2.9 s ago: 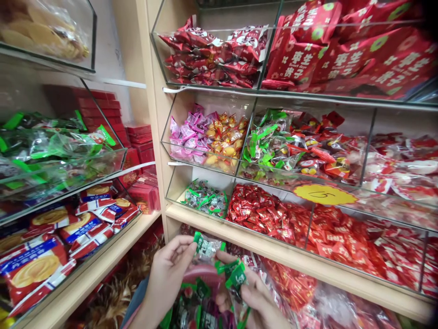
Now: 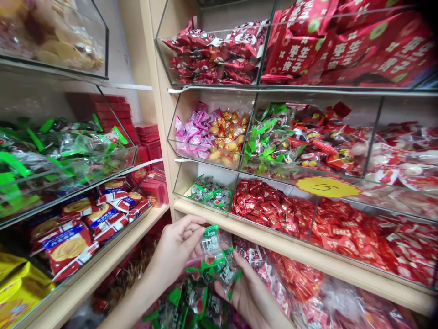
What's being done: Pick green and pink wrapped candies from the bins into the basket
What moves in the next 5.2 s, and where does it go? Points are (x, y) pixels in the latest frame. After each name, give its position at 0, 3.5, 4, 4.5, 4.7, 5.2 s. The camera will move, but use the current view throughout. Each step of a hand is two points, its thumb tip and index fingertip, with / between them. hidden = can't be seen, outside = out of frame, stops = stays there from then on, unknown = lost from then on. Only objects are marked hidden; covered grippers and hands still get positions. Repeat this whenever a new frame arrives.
pink plastic basket: (195, 309) hidden (195, 237) stops

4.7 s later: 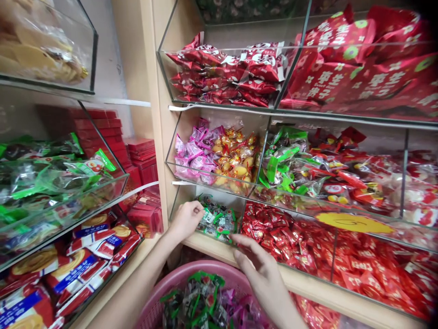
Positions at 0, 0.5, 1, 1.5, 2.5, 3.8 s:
green-edged wrapped candy: hidden (210, 233) (188, 268) (197, 271) (215, 258) (215, 269)
green-edged wrapped candy: hidden hidden hidden (208, 216) (215, 220) (206, 257)
left hand: (205, 213)/(205, 218) (210, 217)/(209, 224) (214, 223)/(224, 209) (205, 223)/(212, 217) (215, 222)/(217, 217) (198, 253)/(202, 231)
right hand: (237, 250)/(231, 238) (208, 242)/(209, 230) (189, 275)/(192, 272) (198, 279)/(198, 275) (216, 250)/(210, 252) (225, 244)/(210, 245)

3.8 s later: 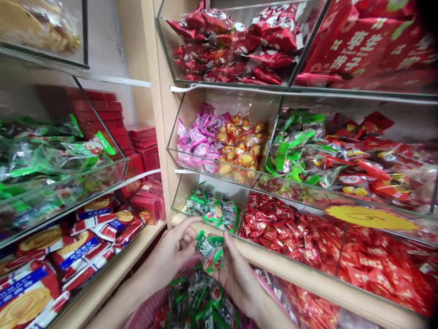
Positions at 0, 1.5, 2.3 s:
green-edged wrapped candy: (214, 257) (150, 294) (170, 311)
green-edged wrapped candy: (206, 245) (151, 277) (161, 292)
green-edged wrapped candy: hidden (210, 206) (184, 289)
left hand: (198, 240)/(203, 220) (152, 267)/(161, 262) (177, 293)/(172, 281)
right hand: (226, 233)/(211, 234) (205, 216)/(212, 204) (211, 299)/(173, 279)

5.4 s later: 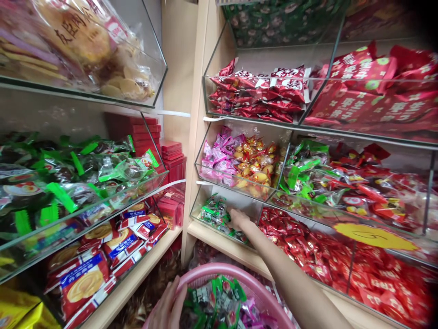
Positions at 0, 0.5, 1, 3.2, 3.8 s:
right hand: (230, 226)/(227, 215) (224, 209)/(225, 204) (224, 204)/(224, 203) (228, 315)/(218, 251) (233, 271)/(228, 249)

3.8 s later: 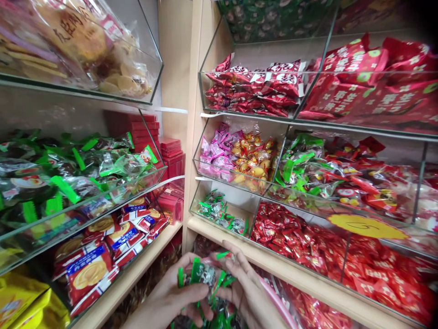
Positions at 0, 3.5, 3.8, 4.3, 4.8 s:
left hand: (213, 284)/(211, 266) (217, 287)/(204, 246) (230, 215)/(237, 210) (230, 213)/(230, 217) (230, 202)/(228, 202)
right hand: (230, 260)/(225, 241) (233, 308)/(237, 267) (274, 293)/(276, 265) (271, 290)/(273, 269) (269, 289)/(274, 269)

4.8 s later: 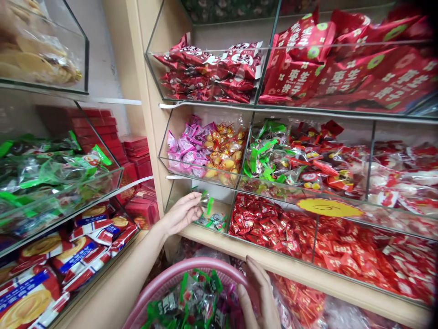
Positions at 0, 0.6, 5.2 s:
green-edged wrapped candy: (205, 202) (195, 243) hidden
left hand: (203, 201)/(202, 200) (205, 230)/(205, 236) (194, 203)/(193, 201)
right hand: (244, 285)/(249, 263) (208, 255)/(209, 237) unknown

